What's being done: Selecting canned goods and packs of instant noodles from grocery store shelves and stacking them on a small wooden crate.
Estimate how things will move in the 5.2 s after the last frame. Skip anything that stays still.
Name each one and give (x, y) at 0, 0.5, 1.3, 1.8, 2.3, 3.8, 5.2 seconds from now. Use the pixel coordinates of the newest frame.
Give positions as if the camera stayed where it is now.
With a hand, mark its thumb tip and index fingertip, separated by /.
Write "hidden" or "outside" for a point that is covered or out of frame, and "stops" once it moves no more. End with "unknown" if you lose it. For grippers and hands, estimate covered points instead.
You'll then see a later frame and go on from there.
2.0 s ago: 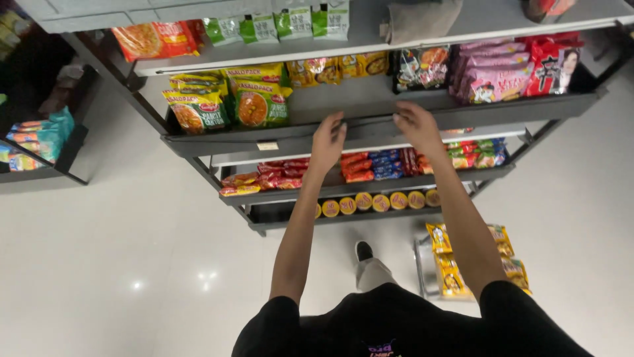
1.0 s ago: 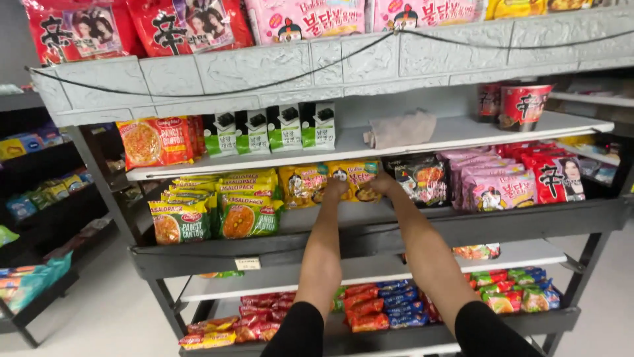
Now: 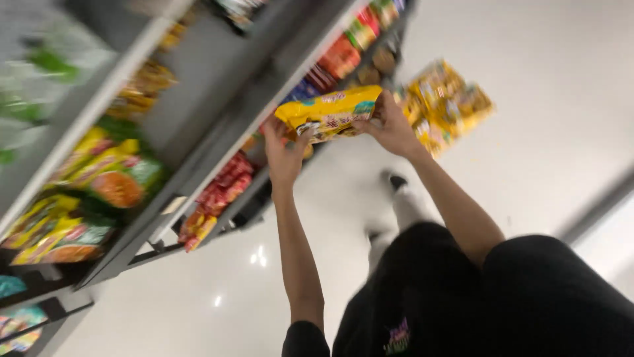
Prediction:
yellow Buldak noodle pack: (329, 112) (435, 141) (437, 133) stops
yellow Buldak noodle pack: (174, 35) (174, 35) (174, 35) (174, 35) (174, 35) (203, 50) (414, 90)
left hand: (311, 130)/(287, 110) (423, 138)/(415, 137) (423, 126)/(412, 113) (328, 137)/(305, 126) (193, 127)/(161, 120) (184, 60)/(168, 49) (393, 100)/(387, 98)
right hand: (358, 122)/(364, 97) (448, 150)/(450, 148) (449, 160)/(464, 154) (372, 106)/(373, 89) (222, 82)/(212, 58) (212, 46)/(205, 39) (428, 92)/(433, 78)

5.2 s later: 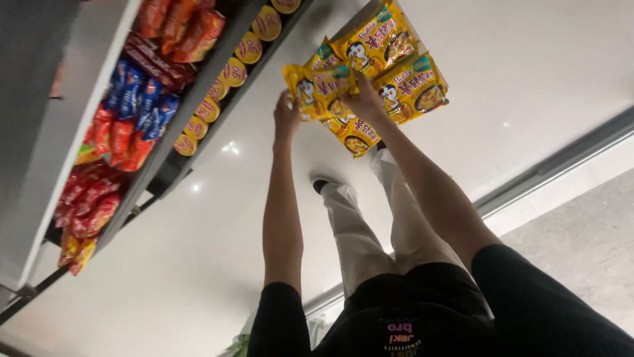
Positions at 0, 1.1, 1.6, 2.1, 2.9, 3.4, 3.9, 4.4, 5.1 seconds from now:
yellow Buldak noodle pack: (322, 91) (322, 104) stops
yellow Buldak noodle pack: outside outside outside outside outside outside outside outside (349, 220)
left hand: (297, 99)/(291, 91) (267, 234)/(249, 220) outside outside outside outside outside outside (316, 215)/(317, 203)
right hand: (341, 98)/(350, 70) (342, 188)/(342, 161) outside outside outside outside outside outside (362, 217)/(367, 204)

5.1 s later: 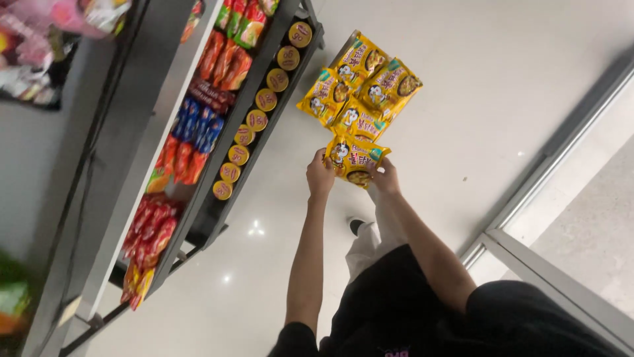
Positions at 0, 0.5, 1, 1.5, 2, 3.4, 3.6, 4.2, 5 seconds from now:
yellow Buldak noodle pack: (355, 161) (368, 123) (349, 125) stops
yellow Buldak noodle pack: outside outside outside outside outside outside (38, 220) (316, 162) (314, 92)
left hand: (328, 159)/(327, 150) (350, 132)/(347, 115) (313, 187)/(300, 173) (179, 312)/(167, 307) (15, 217)/outside (23, 194)/outside (58, 227)/(35, 228) (296, 171)/(297, 167) (322, 116)/(306, 113)
right hand: (367, 164)/(370, 158) (376, 141)/(387, 137) (360, 150)/(369, 139) (202, 193)/(197, 183) (11, 135)/outside (13, 158)/outside (44, 201)/(34, 171) (335, 165)/(338, 135) (327, 87)/(320, 63)

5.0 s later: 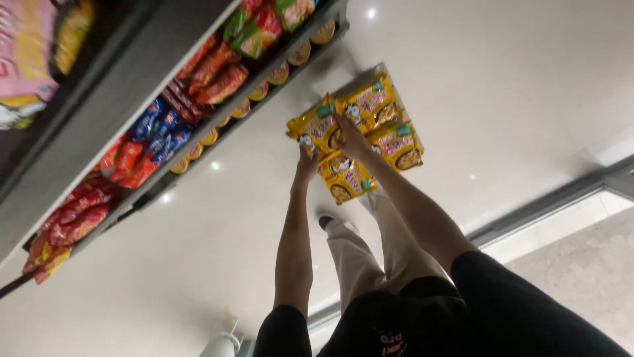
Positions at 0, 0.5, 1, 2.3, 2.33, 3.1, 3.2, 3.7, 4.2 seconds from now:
left hand: (316, 150)/(302, 136) (304, 162)/(285, 150) (316, 258)/(301, 234) (544, 173)/(529, 141) (549, 156)/(533, 125) (453, 157)/(440, 123) (453, 217)/(435, 178) outside outside
right hand: (332, 135)/(335, 108) (375, 153)/(383, 125) (465, 264)/(485, 246) outside outside outside outside outside (621, 239)/(569, 211)

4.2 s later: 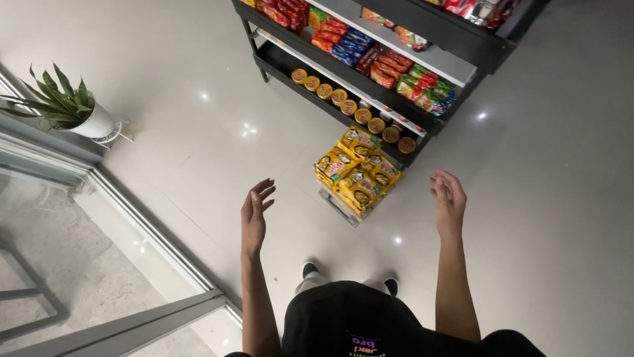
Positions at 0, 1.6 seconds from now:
left hand: (254, 192)/(269, 182) outside
right hand: (440, 179)/(435, 173) (382, 81)/(389, 79)

